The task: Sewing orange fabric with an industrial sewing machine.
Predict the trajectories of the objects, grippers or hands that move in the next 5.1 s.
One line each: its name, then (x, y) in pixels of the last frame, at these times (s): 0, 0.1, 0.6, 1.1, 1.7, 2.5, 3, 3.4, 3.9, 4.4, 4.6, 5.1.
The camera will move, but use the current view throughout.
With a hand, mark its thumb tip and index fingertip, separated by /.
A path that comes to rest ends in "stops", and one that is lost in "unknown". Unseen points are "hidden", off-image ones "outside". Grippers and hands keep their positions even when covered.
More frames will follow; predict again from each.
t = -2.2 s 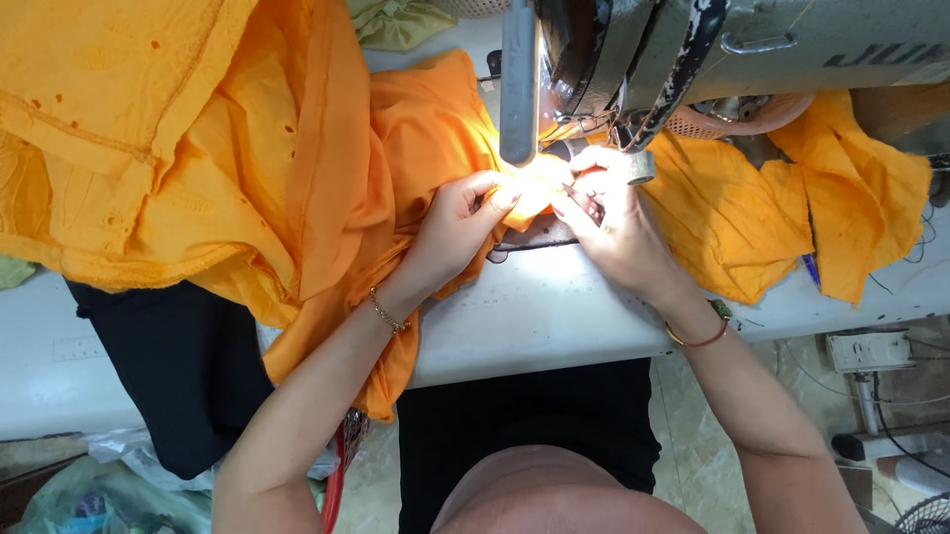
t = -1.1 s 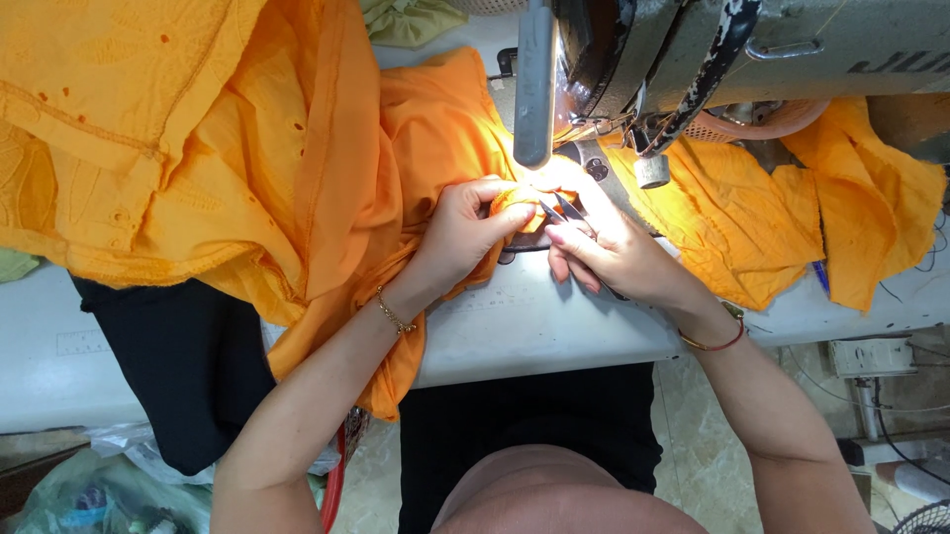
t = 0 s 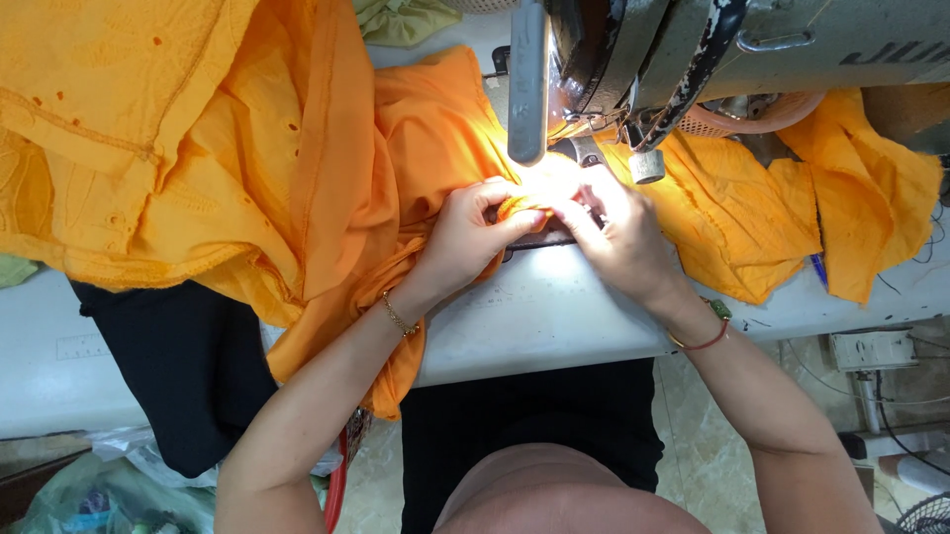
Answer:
metal thread snips: (597, 211) (606, 199) (608, 207) (592, 213) (597, 222) (569, 216) (563, 217) (592, 203) (599, 208) (599, 207) (591, 208) (553, 225)
left hand: (539, 219)/(536, 213) (539, 217)/(539, 210) (537, 209)/(541, 203) (533, 207)/(532, 192) (552, 226)/(555, 201) (535, 229)/(533, 214) (542, 238)/(542, 226) (542, 220)/(524, 185) (500, 200)/(490, 201) (584, 287)/(571, 273) (558, 224)/(554, 229) (482, 194)/(492, 203)
right hand: (558, 206)/(570, 191) (568, 200)/(581, 196) (582, 201)/(593, 187) (564, 212)/(576, 198) (570, 215)/(583, 204) (561, 231)/(574, 216) (558, 229)/(562, 214) (568, 213)/(580, 181) (575, 207)/(594, 201) (574, 202)/(589, 193) (567, 203)/(577, 181) (545, 224)/(534, 187)

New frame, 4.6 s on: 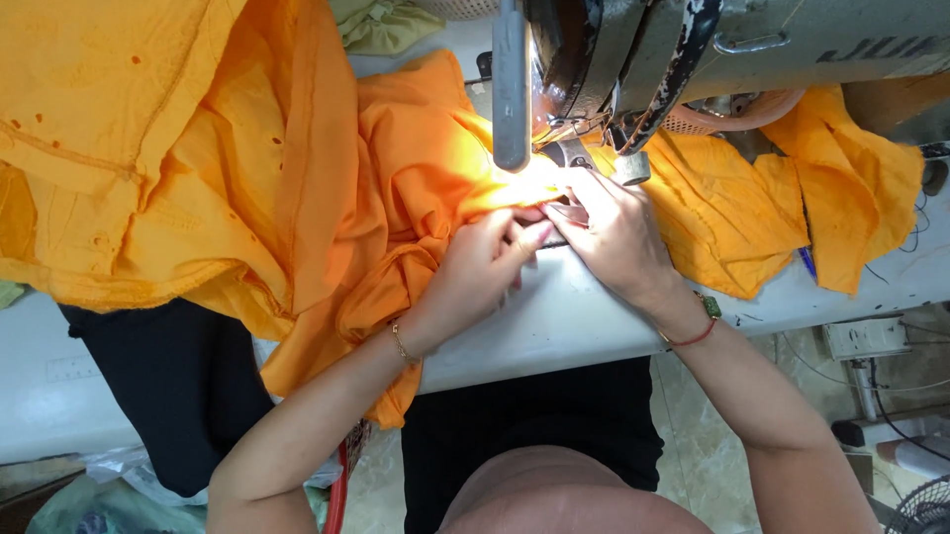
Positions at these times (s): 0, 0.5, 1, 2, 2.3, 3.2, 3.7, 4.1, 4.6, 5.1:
metal thread snips: (573, 215) (537, 232) (534, 232) (539, 220) (538, 217) (576, 199) (579, 195) (583, 207) (567, 217) (606, 223)
left hand: (542, 231)/(539, 236) (466, 204)/(477, 212) (456, 188)/(473, 208) (493, 201)/(500, 201) (501, 209)/(511, 207) (508, 211)/(518, 202) (500, 207)/(515, 206) (502, 206)/(513, 211) (481, 198)/(498, 193) (551, 282)/(535, 267)
right hand: (550, 210)/(558, 189) (529, 232)/(518, 195) (530, 234)/(525, 206) (544, 225)/(539, 223) (535, 221)/(523, 212) (550, 206)/(550, 190) (545, 201)/(555, 192) (548, 209)/(553, 200) (540, 226)/(539, 224) (571, 228)/(583, 225)

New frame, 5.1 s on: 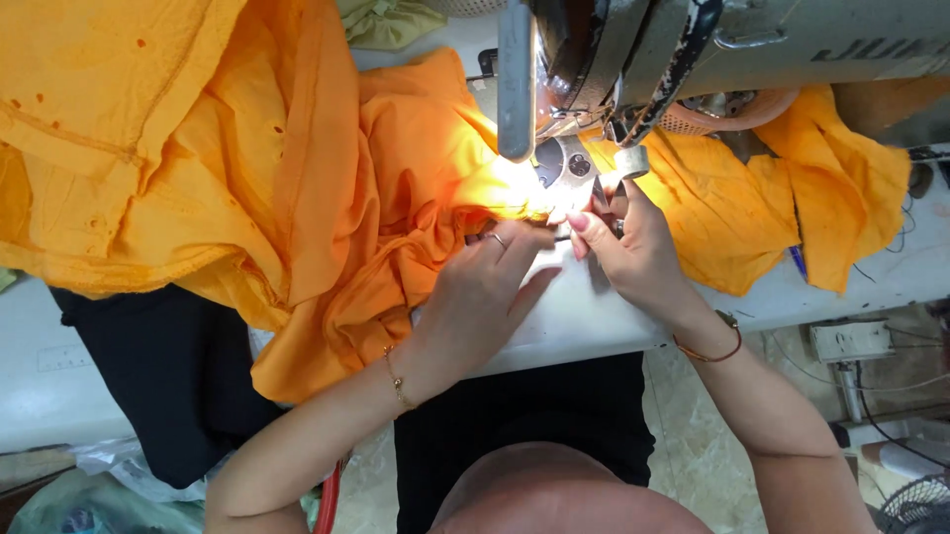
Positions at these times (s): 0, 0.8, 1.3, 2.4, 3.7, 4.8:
metal thread snips: (610, 212) (599, 214) (560, 215) (561, 199) (559, 207) (557, 221)
left hand: (555, 270)/(539, 255) (532, 219)/(528, 208) (516, 198)/(516, 188) (506, 183)/(494, 169) (505, 192)/(500, 199) (500, 188)/(499, 192)
right hand: (574, 217)/(587, 215) (578, 214)/(576, 205) (537, 226)/(552, 201) (540, 213)/(543, 177) (554, 212)/(556, 219) (542, 235)/(538, 229)

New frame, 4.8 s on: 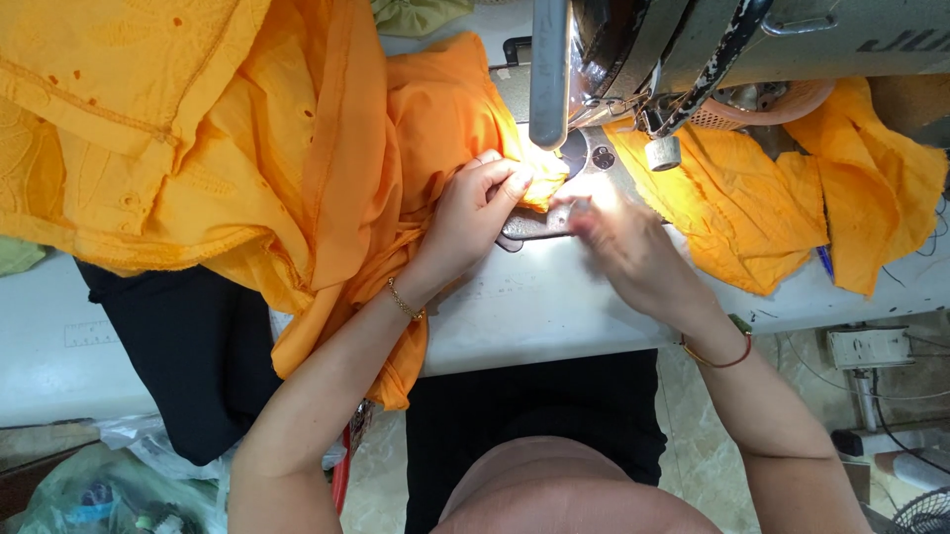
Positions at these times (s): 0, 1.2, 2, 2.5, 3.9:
metal thread snips: (582, 214) (571, 188) (583, 215) (578, 182) (579, 204)
right hand: (567, 227)/(561, 221) (565, 205)/(578, 180) (578, 223)/(583, 221) (560, 200)/(575, 188) (576, 213)/(568, 205)

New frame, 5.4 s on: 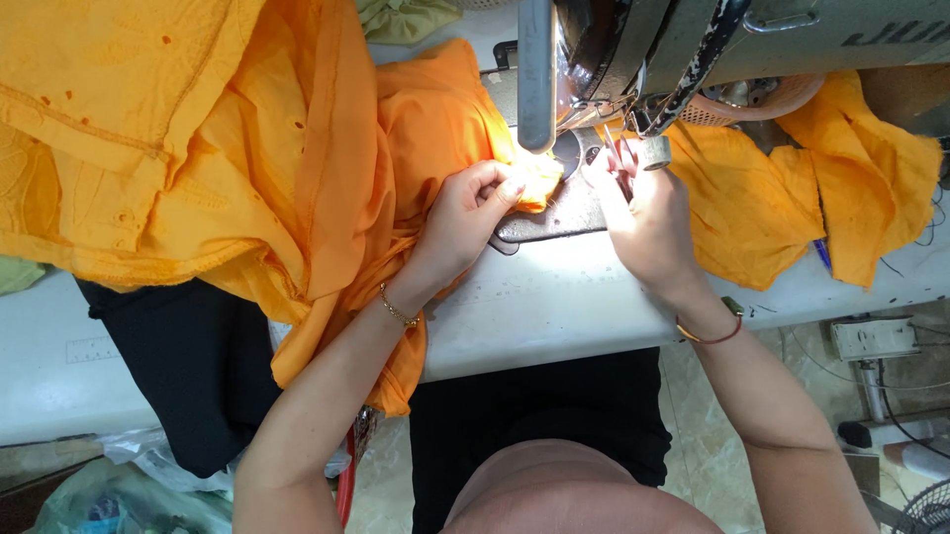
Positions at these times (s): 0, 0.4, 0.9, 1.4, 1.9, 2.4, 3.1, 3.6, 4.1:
metal thread snips: (622, 166) (571, 187) (596, 185) (609, 177) (591, 186) (614, 199) (602, 207) (569, 211) (577, 193)
left hand: (520, 184)/(524, 192) (521, 186)/(527, 191) (524, 184)/(528, 189) (525, 184)/(527, 192) (540, 207)/(539, 198) (534, 201)/(530, 184) (541, 208)/(537, 200) (531, 189)/(527, 186) (536, 193)/(523, 175)
right hand: (588, 182)/(596, 178) (541, 201)/(558, 179) (569, 192)/(585, 177) (580, 183)/(595, 171) (563, 201)/(573, 183) (581, 205)/(588, 200) (578, 208)/(592, 207) (553, 225)/(573, 215) (559, 207)/(573, 175)

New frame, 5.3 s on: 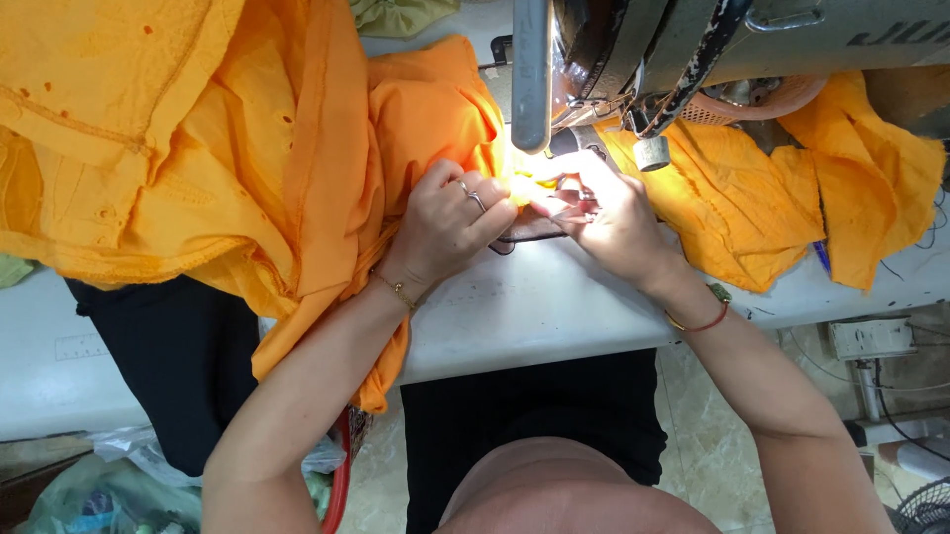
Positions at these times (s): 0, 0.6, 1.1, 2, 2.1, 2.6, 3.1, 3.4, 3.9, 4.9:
metal thread snips: (572, 200) (586, 208) (571, 203) (566, 220) (575, 207) (557, 203) (585, 194) (554, 210) (550, 251) (578, 225)
left hand: (504, 213)/(504, 207) (500, 225)/(504, 214) (519, 224)/(524, 212) (482, 169)/(508, 173) (485, 172)/(510, 178) (499, 190)/(522, 197) (486, 188)/(507, 171) (475, 198)/(495, 183) (479, 199)/(504, 193) (504, 220)/(507, 196)
right hand: (553, 210)/(556, 177) (548, 222)/(555, 203) (557, 195)/(565, 181) (554, 208)/(557, 197) (558, 203)/(556, 189) (544, 194)/(543, 173) (573, 183)/(575, 176) (553, 203)/(548, 184) (548, 256)/(541, 236) (547, 252)/(578, 223)

